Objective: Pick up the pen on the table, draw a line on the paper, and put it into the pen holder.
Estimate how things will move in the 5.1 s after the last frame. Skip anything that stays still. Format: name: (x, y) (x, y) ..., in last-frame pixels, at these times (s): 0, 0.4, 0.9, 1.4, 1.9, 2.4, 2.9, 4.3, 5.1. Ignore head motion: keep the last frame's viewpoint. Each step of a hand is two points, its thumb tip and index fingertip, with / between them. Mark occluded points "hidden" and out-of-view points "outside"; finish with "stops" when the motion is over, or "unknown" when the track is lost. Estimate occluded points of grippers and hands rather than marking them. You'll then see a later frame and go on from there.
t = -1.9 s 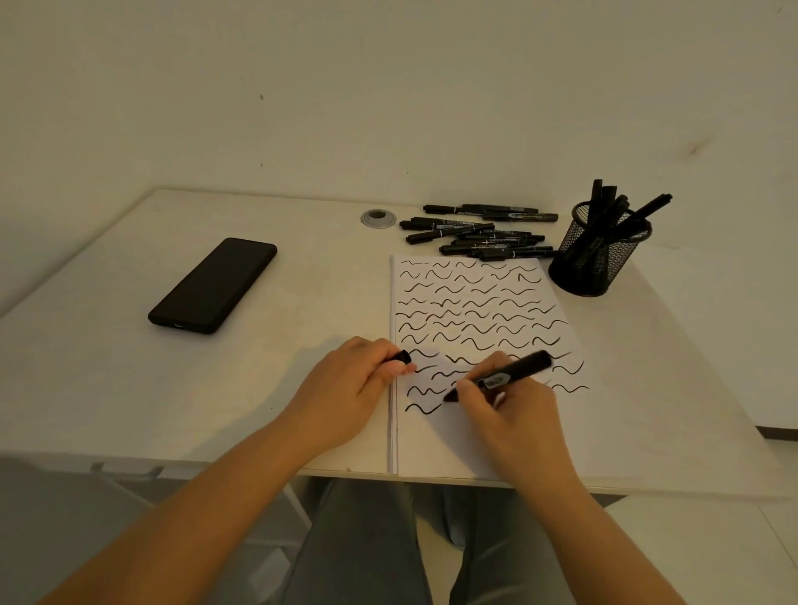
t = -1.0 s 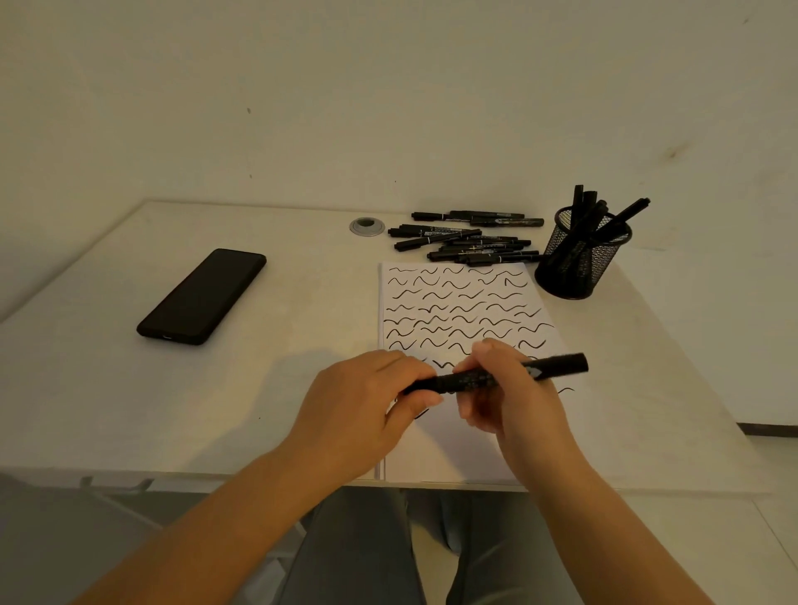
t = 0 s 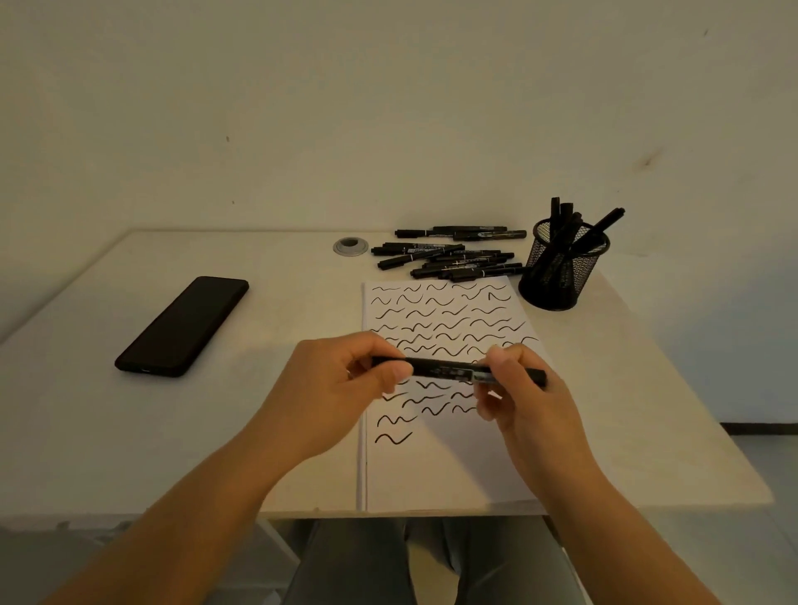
thick black marker: (456, 371) (451, 329) (616, 200) (573, 203) (563, 232) hidden hidden hidden hidden
slim black twin-tip marker: (420, 247) (420, 247) (420, 247) (420, 247) (424, 248) (422, 234) (463, 253) (489, 398) (527, 383)
left hand: (409, 364)/(417, 368) (460, 319)/(454, 322) (445, 248)/(438, 246) (407, 225)/(403, 221) (403, 249)/(396, 242) (392, 225)/(386, 233) (427, 258)/(438, 273) (386, 382)/(397, 385) (417, 406)/(416, 387)
right hand: (492, 355)/(480, 379) (450, 352)/(446, 331) (601, 203)/(654, 142) (569, 201)/(583, 156) (561, 220)/(559, 208) (558, 214)/(563, 190) (476, 259)/(462, 261) (445, 400)/(453, 412) (489, 372)/(486, 384)

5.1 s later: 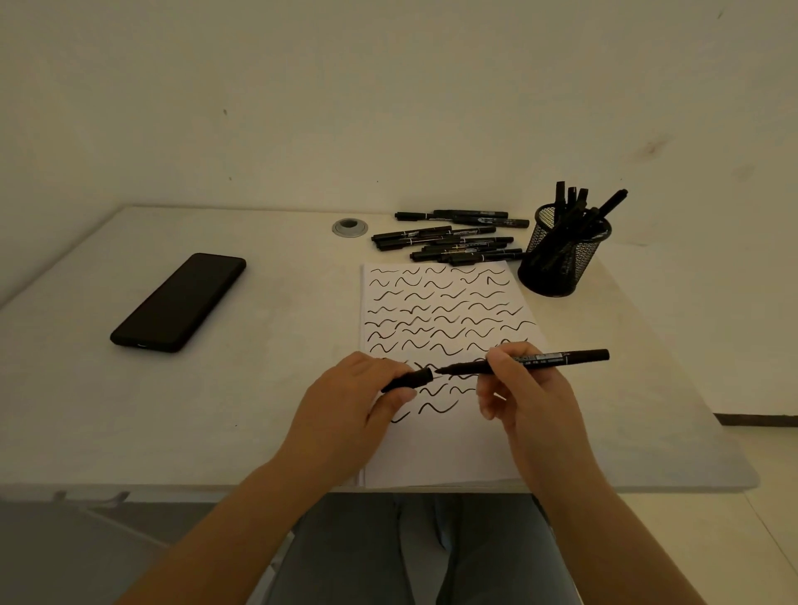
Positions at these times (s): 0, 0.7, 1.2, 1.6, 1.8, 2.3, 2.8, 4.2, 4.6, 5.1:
slim black twin-tip marker: (524, 363) (505, 374) (492, 313) (500, 301) (590, 218) (598, 173) (569, 201) hidden hidden hidden
thick black marker: (491, 222) (491, 222) (491, 222) (491, 222) (491, 222) (491, 222) (490, 218) (506, 248) (507, 317) (511, 326)
left hand: (415, 384)/(413, 366) (450, 378)/(454, 401) (456, 326)/(469, 345) (519, 292)/(498, 302) (538, 245)/(521, 257) (430, 215)/(421, 219) (456, 206)/(454, 204) (458, 258)/(459, 256) (458, 322)/(443, 312) (468, 332)/(449, 340)
right hand: (486, 352)/(483, 363) (463, 368)/(460, 378) (499, 326)/(498, 351) (505, 309)/(510, 292) (566, 228)/(576, 213) (594, 163)/(613, 116) (562, 198)/(566, 177) (504, 248)/(494, 257) (484, 294)/(472, 315) (486, 306)/(485, 333)

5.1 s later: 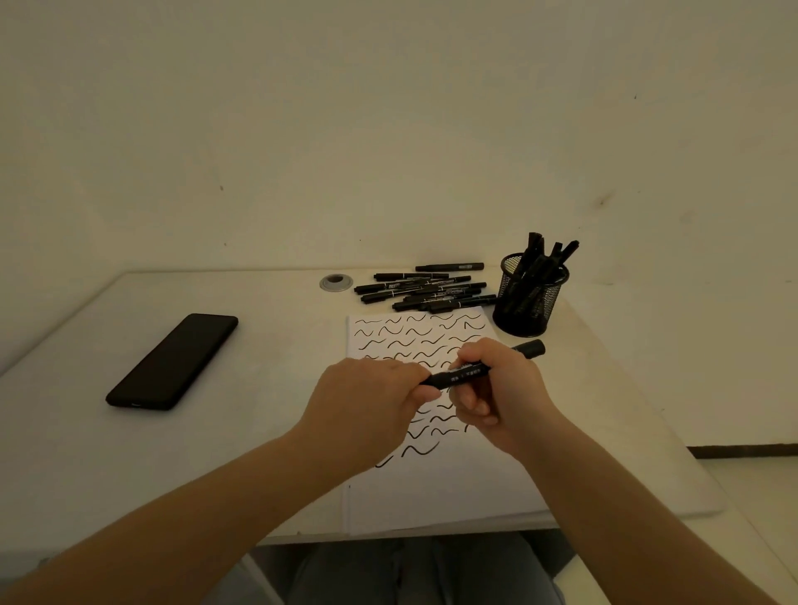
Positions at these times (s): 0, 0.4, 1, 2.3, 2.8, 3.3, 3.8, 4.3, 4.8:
thick black marker: (480, 368) (485, 385) (489, 389) (545, 408) (522, 408) (518, 400) (530, 401) (468, 366) (467, 321)
left hand: (439, 375)/(425, 384) (438, 396)/(441, 437) (458, 400)/(435, 400) (416, 407)/(412, 415) (451, 428)/(444, 426) (472, 402)/(452, 412) (465, 389)/(458, 438) (424, 353)/(429, 385) (484, 309)/(463, 324)
right hand: (456, 351)/(455, 376) (459, 370)/(473, 393) (465, 373)/(463, 395) (514, 396)/(513, 401) (503, 397)/(493, 405) (490, 371)/(482, 407) (495, 377)/(490, 408) (510, 343)/(496, 366) (457, 341)/(459, 334)

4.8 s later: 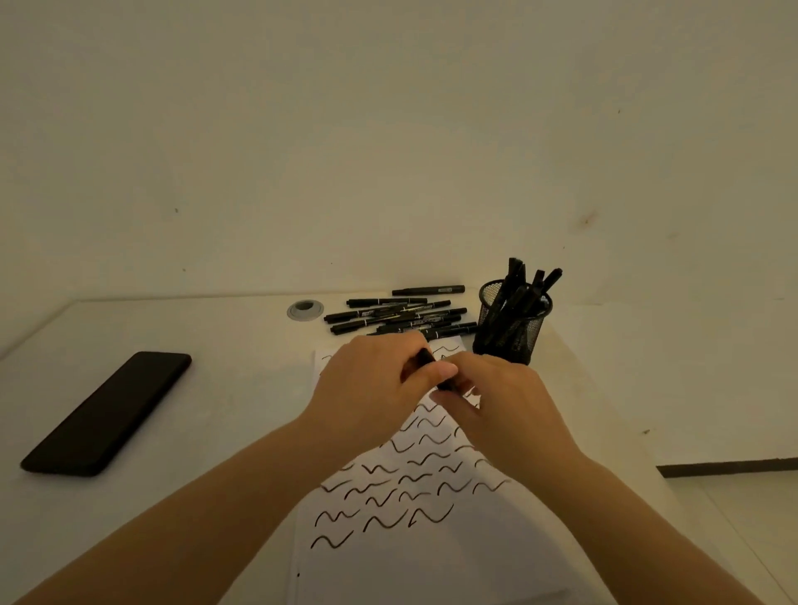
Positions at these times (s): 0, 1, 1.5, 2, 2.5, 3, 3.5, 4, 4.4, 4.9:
thick black marker: (435, 369) (515, 282) (509, 284) hidden hidden hidden hidden hidden hidden hidden
thick black marker: (429, 291) (429, 291) (436, 288) (464, 282) (463, 410) (524, 424) (527, 469) (556, 470) (537, 472) (512, 488)
left hand: (453, 357)/(432, 372) (417, 280)/(416, 272) (417, 285)/(412, 281) (434, 302)/(447, 295) (398, 435)/(381, 427) (318, 433)/(320, 464) (390, 460)/(384, 464) (392, 460)/(385, 466) (432, 490)/(425, 472) (450, 503)/(440, 494)
right hand: (426, 389)/(429, 379) (500, 283)/(502, 246) (505, 285)/(502, 261) (448, 303)/(453, 297) (418, 393)/(425, 421) (469, 421)/(469, 425) (488, 468)/(485, 480) (512, 461)/(514, 477) (511, 452)/(494, 470) (482, 446)/(472, 497)

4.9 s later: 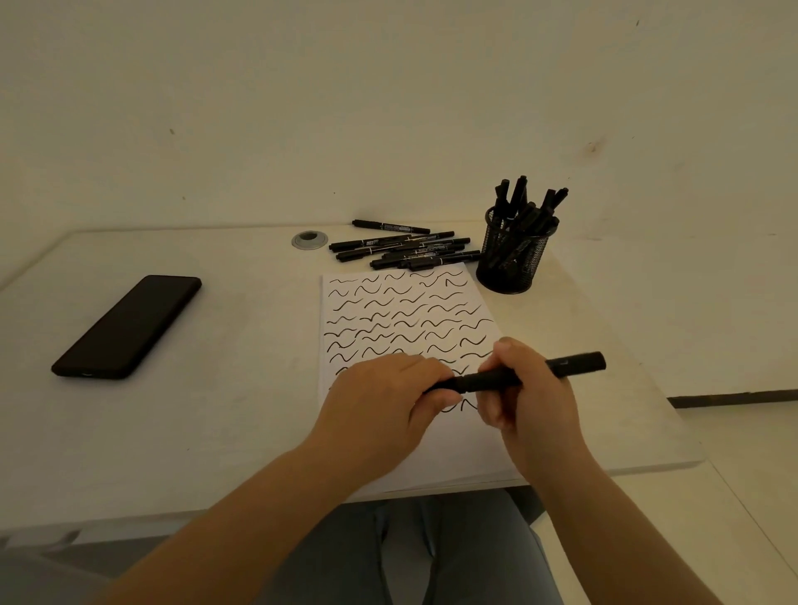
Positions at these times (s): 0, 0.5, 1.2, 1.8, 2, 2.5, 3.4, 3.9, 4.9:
thick black marker: (516, 374) (524, 354) (468, 315) (531, 235) (568, 177) (536, 194) (546, 203) hidden hidden
slim black twin-tip marker: hidden hidden hidden hidden hidden hidden (425, 249) (487, 299) (574, 360)
left hand: (460, 386)/(449, 385) (465, 365)/(460, 397) (433, 310)/(428, 337) (445, 283)/(426, 291) (400, 255)/(389, 262) (406, 252)/(405, 251) (422, 259)/(408, 256) (448, 328)/(445, 323) (446, 369)/(436, 360)
right hand: (489, 343)/(481, 378) (487, 326)/(491, 357) (513, 290)/(514, 271) (521, 230)/(530, 217) (565, 168)/(576, 156) (531, 198)/(546, 161) (541, 220)/(551, 185) (464, 301)/(448, 297) (536, 358)/(529, 366)

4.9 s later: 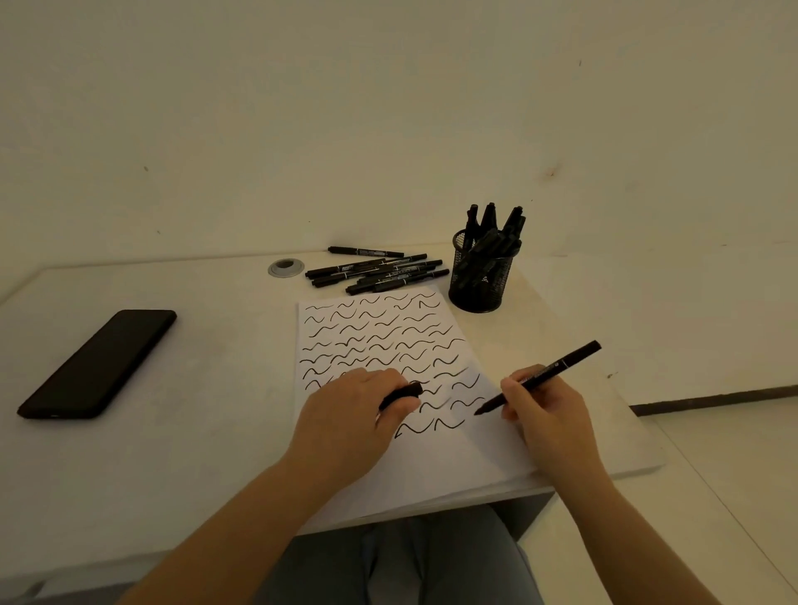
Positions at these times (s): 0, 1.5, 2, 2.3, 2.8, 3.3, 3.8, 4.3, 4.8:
slim black twin-tip marker: (540, 377) (485, 393) (455, 390) (447, 391) (411, 366) (420, 312) (509, 182) (478, 219) (473, 234)
left hand: (417, 391)/(410, 383) (437, 418)/(431, 408) (411, 404)/(407, 432) (395, 394)/(391, 439) (373, 374)/(374, 397) (410, 317)/(405, 322) (343, 273)/(338, 273) (346, 276)/(342, 271) (342, 277)/(335, 274)
right hand: (504, 376)/(499, 384) (480, 377)/(462, 388) (432, 389)/(423, 400) (414, 390)/(411, 403) (406, 368)/(410, 389) (411, 332)/(410, 313) (504, 181)/(534, 127) (479, 213)/(477, 177) (467, 223)/(464, 204)

